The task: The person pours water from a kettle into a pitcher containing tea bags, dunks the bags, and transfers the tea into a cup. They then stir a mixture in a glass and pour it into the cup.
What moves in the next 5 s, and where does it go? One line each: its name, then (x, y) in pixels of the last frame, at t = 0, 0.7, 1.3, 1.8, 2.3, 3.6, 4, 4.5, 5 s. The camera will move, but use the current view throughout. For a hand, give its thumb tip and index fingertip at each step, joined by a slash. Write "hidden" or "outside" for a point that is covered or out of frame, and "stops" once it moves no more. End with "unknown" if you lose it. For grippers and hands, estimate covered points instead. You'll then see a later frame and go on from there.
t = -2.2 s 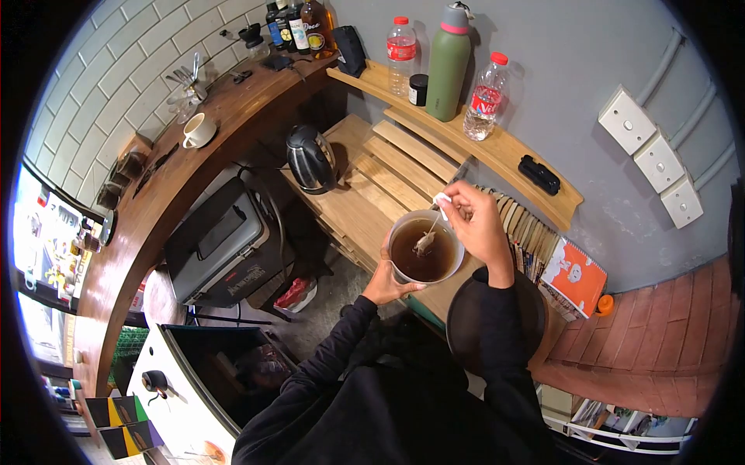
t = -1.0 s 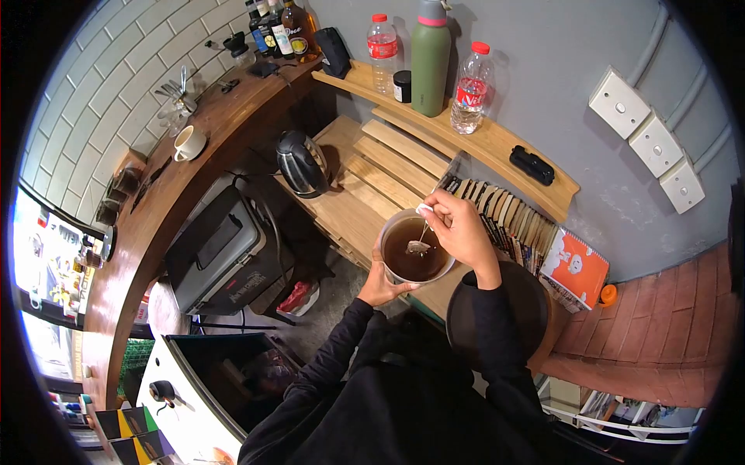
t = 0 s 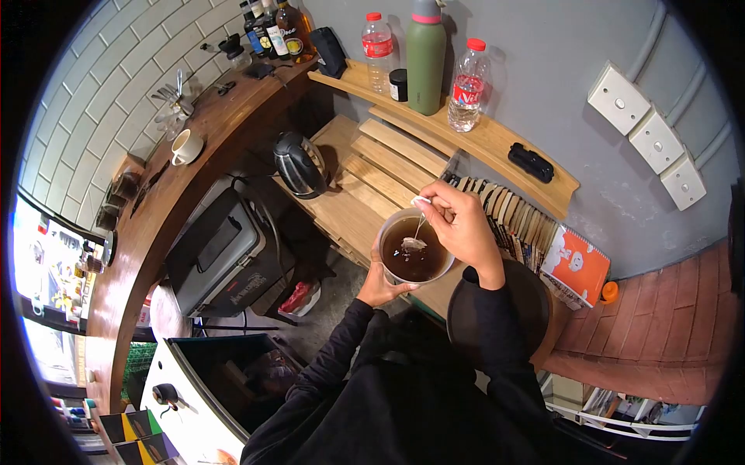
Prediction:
tea bags on strings: (413, 244) (421, 247) (414, 245) (420, 244) (417, 242) (422, 241) (425, 247) (433, 247) (424, 242)
right hand: (420, 202)/(425, 200) (421, 207)/(427, 208) (425, 205)/(429, 206) (429, 205)/(435, 204) (426, 202)/(430, 203) (429, 199)/(435, 202) (435, 202)/(439, 204) (435, 207)/(439, 207) (426, 200)/(429, 201)

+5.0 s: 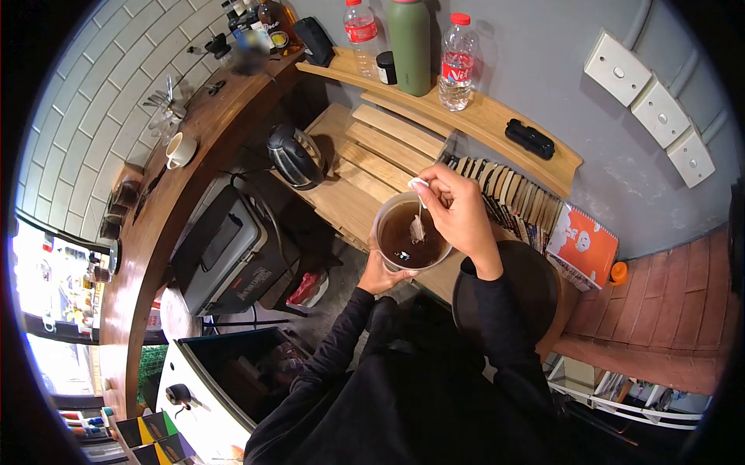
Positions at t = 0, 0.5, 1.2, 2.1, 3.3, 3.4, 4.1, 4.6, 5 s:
tea bags on strings: (417, 228) (413, 226) (413, 224) (415, 232) (396, 220) (393, 217) (376, 215) (389, 210) (380, 205)
cream ceramic mug: (180, 150) (180, 150) (180, 150) (180, 150) (180, 150) (180, 150) (180, 149) (212, 147) (340, 194)
left hand: (418, 272)/(382, 217) (417, 269)/(388, 222) (417, 270)/(385, 220) (418, 272)/(383, 217) (244, 220)/(240, 210) (204, 200)/(199, 193) (171, 155)/(180, 159) (195, 161)/(207, 167) (317, 197)/(319, 216)
right hand: (416, 184)/(420, 184) (416, 181)/(420, 183) (415, 181)/(419, 181) (415, 187)/(418, 189) (416, 172)/(419, 175) (417, 166)/(420, 169) (414, 167)/(417, 170) (422, 167)/(425, 169) (415, 164)/(419, 169)

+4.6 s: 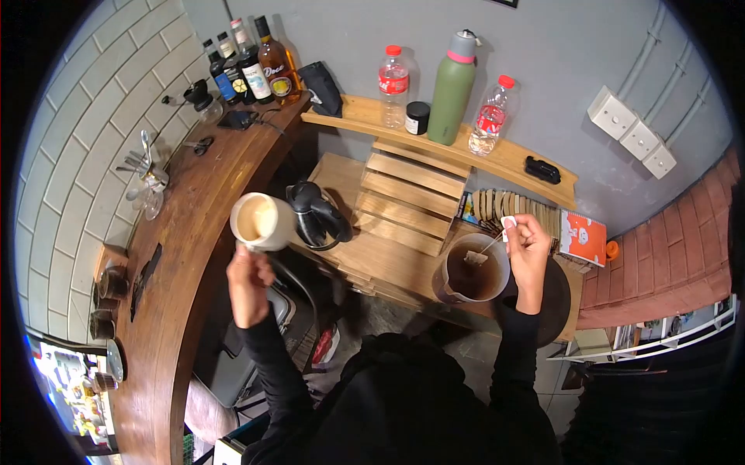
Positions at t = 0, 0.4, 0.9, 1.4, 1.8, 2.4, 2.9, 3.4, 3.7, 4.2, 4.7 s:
tea bags on strings: (475, 257) (477, 255) (508, 237) (465, 237) (357, 226) (167, 226) stops
cream ceramic mug: (262, 222) (421, 252) (448, 253) (455, 246) (350, 229) (169, 230) stops
left hand: (239, 241)/(255, 246) (398, 259)/(402, 277) (428, 254)/(427, 274) (431, 251)/(435, 271) (324, 244)/(336, 262) (156, 241)/(172, 254) (157, 233)/(168, 242) (156, 259)/(157, 261) (313, 270)/(316, 266) (452, 315)/(440, 262) (478, 301)/(449, 250)
right hand: (505, 218)/(506, 219) (507, 218)/(507, 221) (545, 183)/(546, 185) (510, 180)/(511, 183) (439, 216)/(439, 212) (316, 278)/(313, 266) (324, 272)/(324, 265) (351, 265)/(352, 264) (397, 270)/(397, 271) (521, 256)/(520, 251) (501, 225)/(494, 243)

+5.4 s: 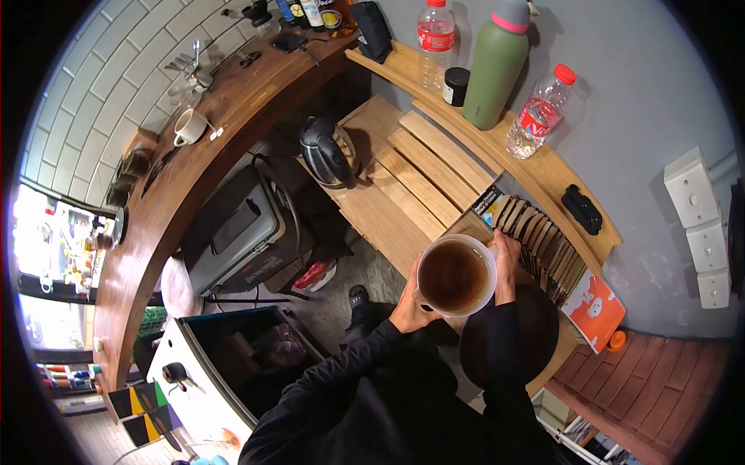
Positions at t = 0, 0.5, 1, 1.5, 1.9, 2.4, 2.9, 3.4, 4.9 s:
translucent plastic pitcher: (456, 276) (462, 268) (465, 256) (465, 256) hidden hidden hidden hidden hidden
clear glass server with handle: (228, 438) (228, 438) (228, 438) (228, 438) (228, 438) (228, 438) (225, 439) (225, 439) (251, 457)
metal spoon: hidden hidden hidden (219, 441) (219, 441) (220, 441) (222, 442) (220, 441) (245, 460)
left hand: (454, 314)/(433, 255) (447, 315)/(410, 255) (303, 380)/(297, 361) (266, 452)/(260, 442) (240, 452)/(232, 461) (222, 435)/(218, 447) (225, 432)/(218, 449) (222, 434)/(215, 450) outside
right hand: (495, 229)/(494, 247) (513, 223)/(507, 221) (322, 344)/(324, 346) (248, 430)/(251, 431) (213, 413)/(211, 411) (193, 415)/(192, 412) (215, 438)/(208, 429) (219, 439)/(209, 433) (235, 458)/(234, 453)

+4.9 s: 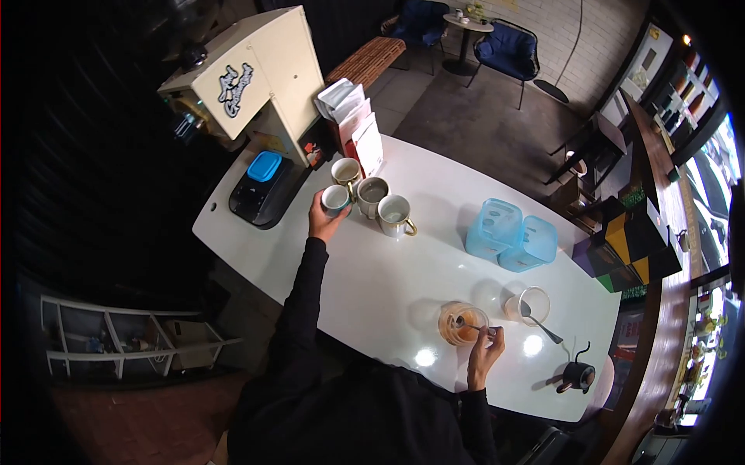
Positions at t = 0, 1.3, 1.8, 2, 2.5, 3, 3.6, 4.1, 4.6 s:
clear glass server with handle: (462, 323) (529, 364) (557, 361) (560, 346) (549, 311) (549, 304) (550, 310) (561, 331) (565, 393)
metal spoon: (469, 325) (532, 370) (548, 371) (546, 365) (528, 347) (527, 343) (535, 348) (560, 346) (569, 399)
small teal cup with white inside: (335, 201) (488, 347) (510, 355) (513, 349) (505, 327) (505, 321) (507, 323) (510, 333) (483, 322)
left hand: (348, 205)/(329, 186) (486, 363)/(501, 332) (506, 378)/(529, 341) (509, 373)/(532, 334) (509, 351)/(526, 303) (510, 345)/(522, 299) (510, 347)/(523, 300) (511, 358)/(528, 314) (485, 341)/(492, 306)
right hand: (484, 324)/(486, 332) (537, 365)/(553, 375) (550, 372)/(574, 363) (549, 363)/(573, 351) (544, 340)/(554, 328) (543, 336)/(550, 327) (541, 349)/(556, 343) (561, 346)/(583, 361) (589, 394)/(589, 404)

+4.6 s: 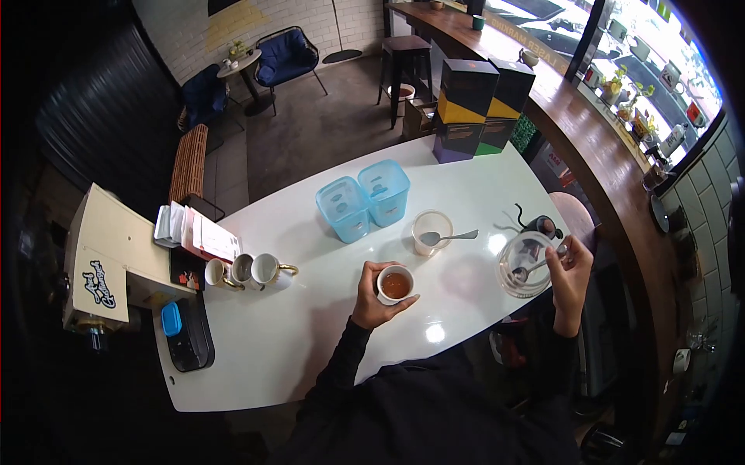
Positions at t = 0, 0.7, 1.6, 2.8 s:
clear glass server with handle: (527, 264) (468, 275) (471, 268) (472, 224)
metal spoon: (533, 266) (474, 276) (477, 265) (480, 225)
small teal cup with white inside: (395, 285) (382, 277) (387, 276) (391, 279)
left hand: (415, 295)/(390, 266) (403, 283)/(376, 261) stops
right hand: (546, 245)/(555, 251) (482, 263)/(493, 272) (493, 258)/(502, 257) (484, 227)/(487, 233)

